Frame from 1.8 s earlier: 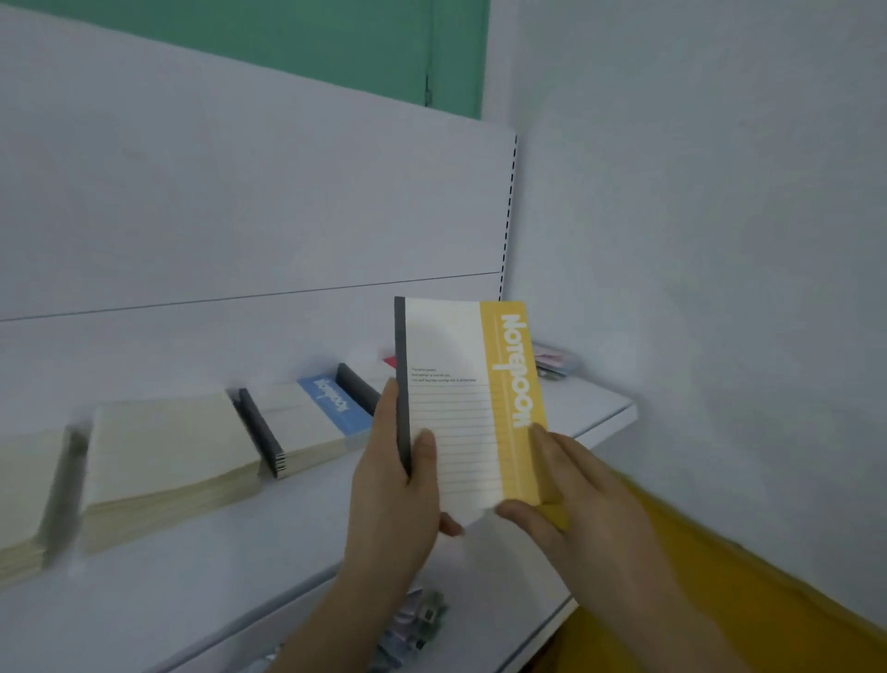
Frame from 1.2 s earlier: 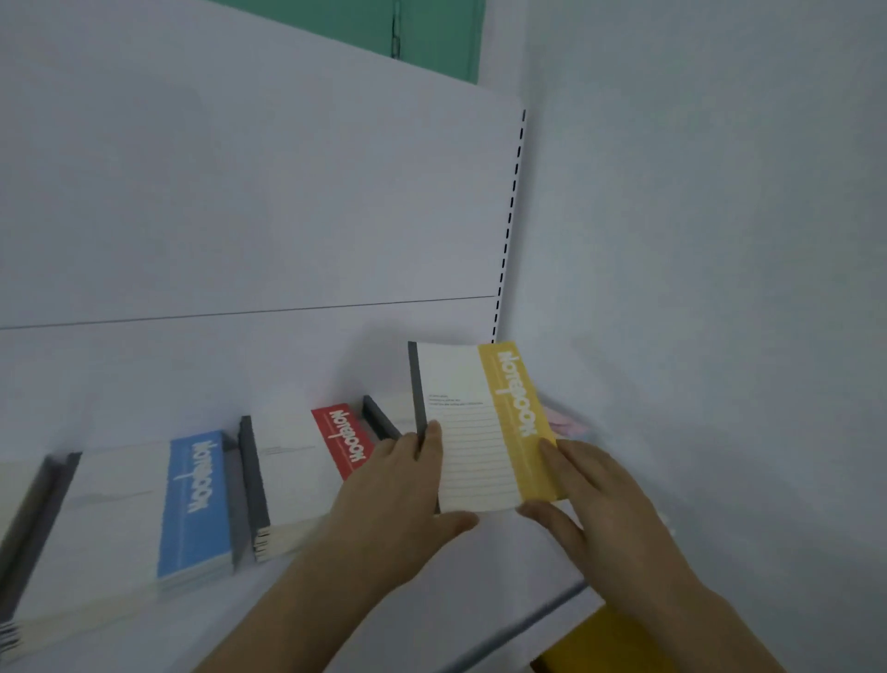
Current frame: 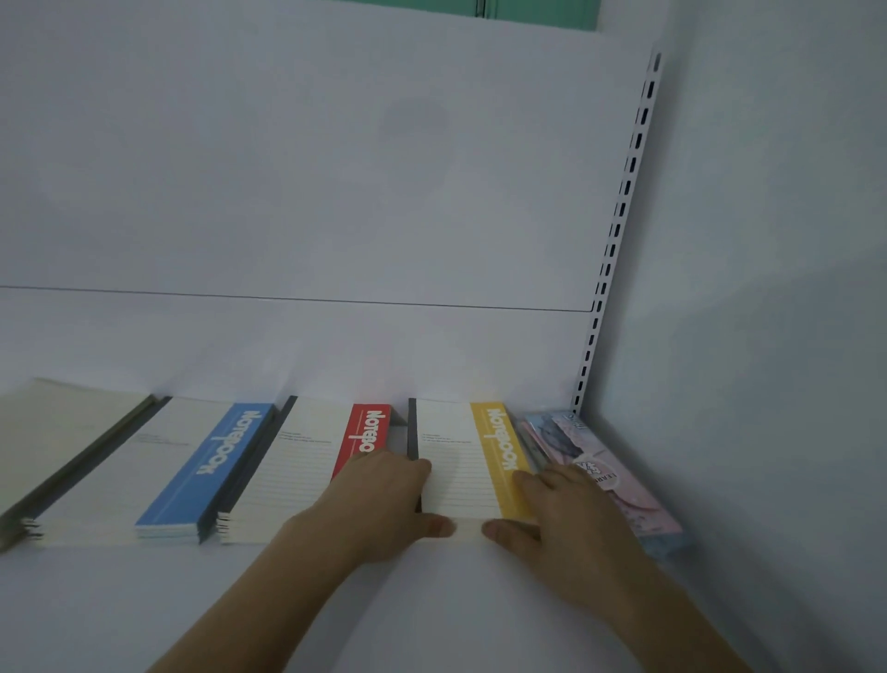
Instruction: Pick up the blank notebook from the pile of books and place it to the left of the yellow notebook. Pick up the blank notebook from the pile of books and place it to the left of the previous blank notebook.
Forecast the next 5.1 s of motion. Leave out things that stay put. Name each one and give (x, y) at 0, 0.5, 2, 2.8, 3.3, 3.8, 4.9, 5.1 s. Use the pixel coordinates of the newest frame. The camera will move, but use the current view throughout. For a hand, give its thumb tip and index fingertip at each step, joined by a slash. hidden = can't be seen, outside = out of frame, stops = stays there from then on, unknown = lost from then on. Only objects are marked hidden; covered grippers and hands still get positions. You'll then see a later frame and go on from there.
yellow and white notebook: (468, 459) (458, 441) stops
left hand: (455, 519)/(420, 489) (376, 487)/(348, 416) outside outside outside outside outside outside
right hand: (489, 522)/(512, 482) (399, 513)/(430, 446) outside outside outside outside outside outside

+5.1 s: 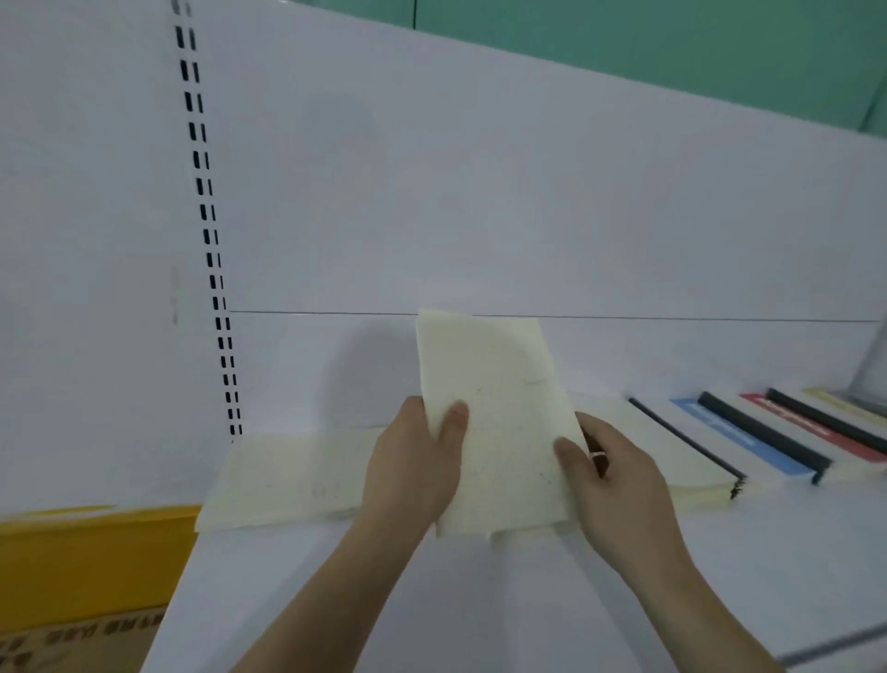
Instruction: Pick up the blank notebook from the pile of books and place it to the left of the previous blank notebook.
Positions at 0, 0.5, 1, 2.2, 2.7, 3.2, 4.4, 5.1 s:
cream notebook with constellation cover: (496, 423) (526, 450) (536, 446) (533, 446) (533, 446) (533, 446) (533, 446) hidden
cream notebook with constellation cover: (294, 479) (294, 479) (294, 479) (317, 471) (339, 448) (323, 423) (294, 410) (480, 427)
left hand: (463, 398)/(441, 417) (502, 430)/(472, 448) (571, 497)/(496, 422) (342, 510)/(322, 488) (294, 450)/(273, 408) (252, 445)/(251, 400) (243, 440)/(252, 408) (440, 418)/(429, 376)
right hand: (561, 438)/(545, 419) (580, 446)/(582, 442) (589, 503)/(558, 451) (378, 503)/(377, 455) (408, 471)/(401, 462) (383, 479)/(380, 454) (280, 537)/(299, 466) (532, 571)/(553, 426)

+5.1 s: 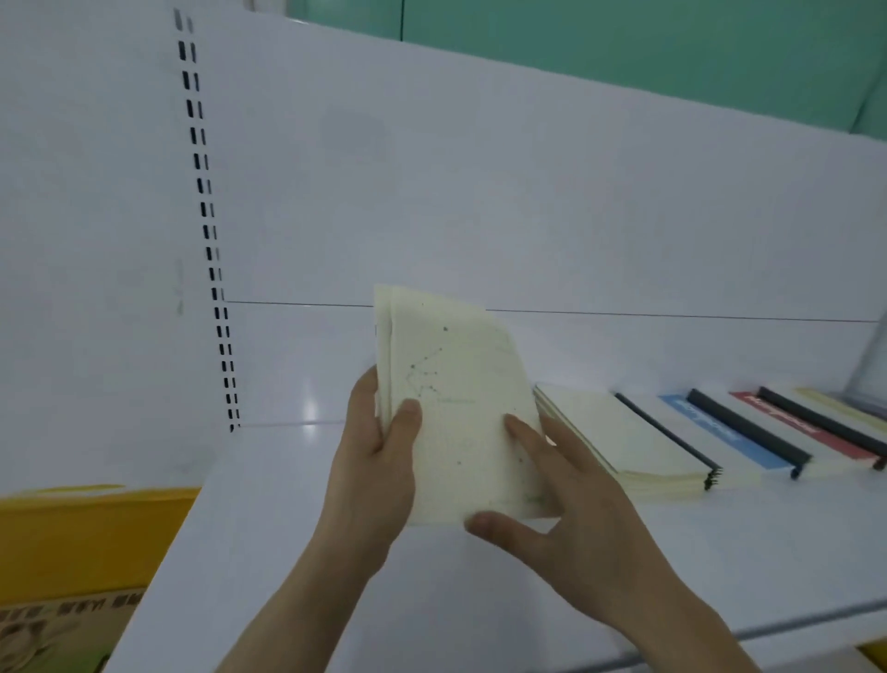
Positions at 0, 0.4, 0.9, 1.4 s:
cream notebook with constellation cover: (457, 413) (594, 398) (534, 409) (529, 422)
left hand: (405, 397)/(397, 358) (552, 386)/(543, 348) (490, 399)/(485, 404) (535, 434)/(495, 399)

